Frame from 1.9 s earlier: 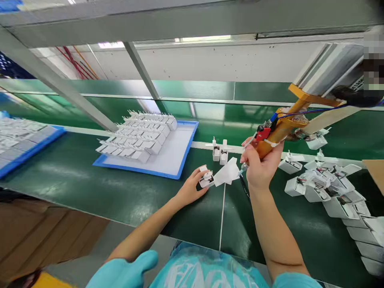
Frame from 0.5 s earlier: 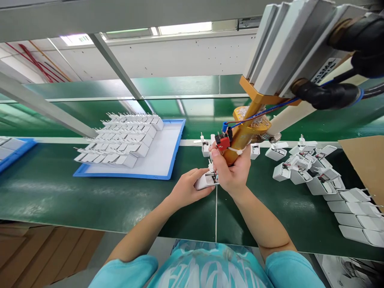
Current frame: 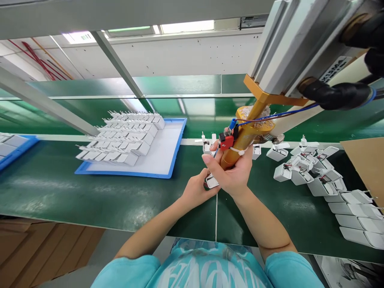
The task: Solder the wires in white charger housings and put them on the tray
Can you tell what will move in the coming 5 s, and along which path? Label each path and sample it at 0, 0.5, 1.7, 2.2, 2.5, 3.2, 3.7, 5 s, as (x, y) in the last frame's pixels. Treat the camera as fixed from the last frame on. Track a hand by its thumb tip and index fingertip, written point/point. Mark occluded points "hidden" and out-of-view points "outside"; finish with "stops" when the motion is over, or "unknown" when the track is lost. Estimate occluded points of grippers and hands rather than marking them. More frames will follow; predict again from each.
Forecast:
orange pneumatic dispensing gun: (251, 128) (251, 128) (257, 120) (257, 119) stops
white charger housing: (212, 182) (217, 182) (204, 180) (205, 179) (205, 180) (203, 184) (201, 182) (202, 179)
left hand: (219, 187)/(216, 175) (228, 187)/(220, 175) (204, 187)/(205, 173) (202, 186)/(207, 180) (201, 187)/(205, 182) (206, 185)/(203, 182) (204, 183)/(200, 182) (201, 184)/(207, 171)
right hand: (202, 157)/(224, 152) (212, 154)/(224, 150) (224, 141)/(236, 133) (225, 140)/(238, 131) (225, 140)/(239, 130) (217, 137)/(240, 125) (219, 136)/(239, 129) (221, 137)/(240, 129)

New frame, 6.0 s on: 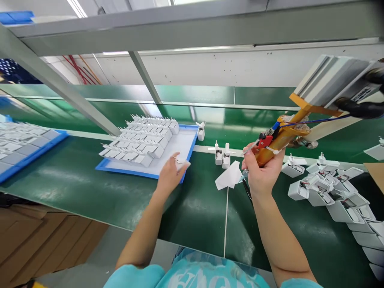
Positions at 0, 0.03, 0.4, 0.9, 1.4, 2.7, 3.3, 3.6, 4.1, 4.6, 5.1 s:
orange pneumatic dispensing gun: (286, 134) (287, 134) (284, 136) (282, 140) (284, 137) (276, 145) (278, 145) (278, 145) (278, 144) (280, 143) (284, 138)
white charger housing: (181, 164) (176, 162) (173, 161) (169, 159) stops
white charger housing: (201, 134) (201, 134) (201, 134) (203, 128) (211, 179) (226, 186) (226, 187) (228, 187) (235, 192) (232, 186) (221, 191)
left hand: (186, 164)/(180, 155) (183, 162)/(177, 153) (175, 150)/(163, 139) (204, 134)/(201, 123) (206, 185)/(210, 171) (225, 194)/(225, 182) (226, 194)/(226, 183) (229, 194)/(228, 183) (241, 200)/(239, 182) (233, 194)/(229, 186) (221, 191)/(215, 188)
right hand: (245, 150)/(263, 144) (245, 150)/(263, 144) (246, 150)/(261, 144) (246, 151)/(259, 146) (247, 151)/(263, 143) (235, 163)/(249, 162) (232, 163)/(246, 160) (228, 164)/(248, 161) (234, 163)/(247, 158) (240, 164)/(253, 157) (239, 155)/(256, 152)

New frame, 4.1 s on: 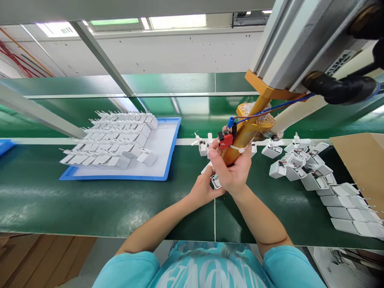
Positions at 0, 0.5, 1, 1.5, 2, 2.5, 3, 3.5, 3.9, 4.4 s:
orange pneumatic dispensing gun: (250, 126) (251, 125) (255, 120) (254, 118) (256, 118) (256, 121) (256, 119) (255, 120) (260, 117) (259, 117)
white charger housing: (216, 181) (214, 175) (202, 183) (198, 180) (201, 176) (201, 180) (201, 180) (153, 159) stops
white charger housing: (344, 119) (344, 119) (344, 119) (344, 119) (344, 119) (344, 119) (344, 119) (344, 119) (344, 119) (216, 126)
left hand: (225, 187)/(223, 170) (218, 182)/(213, 175) (205, 182)/(200, 179) (202, 188)/(199, 179) (203, 179)/(205, 170) (205, 184)/(208, 175) (204, 185)/(205, 174) (159, 158)/(150, 149) (207, 134)/(198, 115) (221, 127)/(215, 104)
right hand: (209, 152)/(222, 145) (214, 152)/(227, 143) (214, 143)/(230, 137) (215, 142)/(233, 136) (214, 140)/(232, 135) (217, 141)/(234, 134) (218, 140)/(235, 132) (219, 140)/(234, 133) (228, 136)/(240, 128) (228, 135)/(239, 132)

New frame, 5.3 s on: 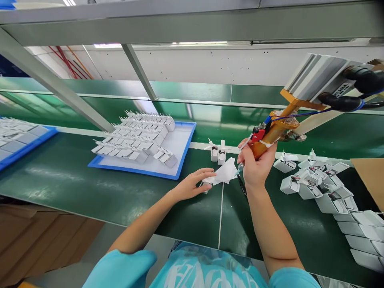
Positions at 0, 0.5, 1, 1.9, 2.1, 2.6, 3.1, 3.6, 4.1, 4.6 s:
orange pneumatic dispensing gun: (277, 130) (278, 131) (273, 134) (267, 140) (268, 140) (270, 140) (269, 140) (270, 141) (275, 133) (280, 131)
white charger housing: (208, 183) (209, 178) (214, 183) (220, 184) (220, 184) (226, 186) (229, 186) (227, 185) (214, 182) (209, 181)
left hand: (209, 186)/(216, 175) (204, 177)/(211, 173) (215, 191)/(214, 183) (219, 193)/(219, 183) (220, 192)/(219, 182) (229, 194)/(229, 183) (235, 195)/(229, 183) (235, 194)/(230, 184) (216, 184)/(213, 183) (212, 192)/(210, 186)
right hand: (243, 145)/(257, 139) (239, 147)/(255, 143) (228, 156)/(245, 147) (226, 158)/(240, 156) (226, 158)/(238, 154) (220, 159)/(239, 151) (228, 158)/(240, 143) (225, 159)/(240, 142) (236, 150)/(248, 146) (233, 146)/(250, 138)

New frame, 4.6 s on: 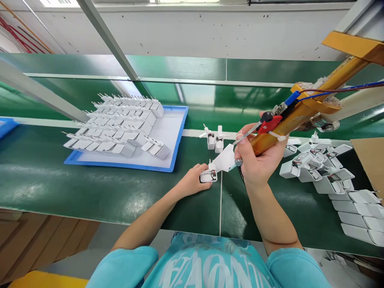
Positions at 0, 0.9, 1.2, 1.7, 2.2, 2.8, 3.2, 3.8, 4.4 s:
orange pneumatic dispensing gun: (301, 112) (322, 121) (327, 140) (335, 170) stops
white charger housing: (208, 176) (213, 187) (213, 186) (211, 186) (212, 185) (216, 193) (215, 191) (212, 176) (201, 169)
black tweezers: (241, 174) (241, 174) (241, 174) (234, 170) (236, 178) (233, 202) (229, 199) (223, 196) (229, 174)
left hand: (210, 183)/(209, 177) (218, 190)/(217, 183) (218, 192)/(219, 186) (216, 186)/(216, 185) (218, 190)/(217, 187) (219, 197)/(216, 194) (219, 194)/(215, 191) (206, 173)/(217, 173) (209, 174)/(207, 166)
right hand: (239, 135)/(260, 123) (269, 136)/(291, 127) unknown

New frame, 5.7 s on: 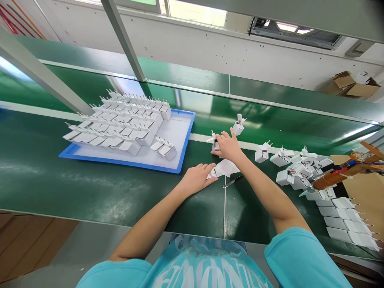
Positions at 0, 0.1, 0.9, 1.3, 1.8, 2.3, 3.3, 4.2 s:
white charger housing: (160, 146) (160, 146) (160, 146) (160, 146) (165, 145) (136, 150) (169, 117) (176, 110)
white charger housing: (168, 150) (168, 150) (168, 150) (169, 150) (170, 149) (148, 148) (174, 118) (182, 112)
white charger housing: (212, 173) (212, 173) (191, 152) (171, 149) (174, 153) (160, 147) (179, 121) (187, 114)
left hand: (216, 178)/(214, 167) (216, 179)/(214, 166) (197, 155)/(190, 147) (179, 152)/(172, 142) (179, 155)/(159, 131) (131, 142)/(140, 130) (183, 123)/(167, 107) (189, 119)/(175, 102)
right hand: (213, 151)/(216, 137) (212, 151)/(216, 137) (228, 154)/(235, 140) (231, 163)/(234, 152) (225, 169)/(223, 162) stops

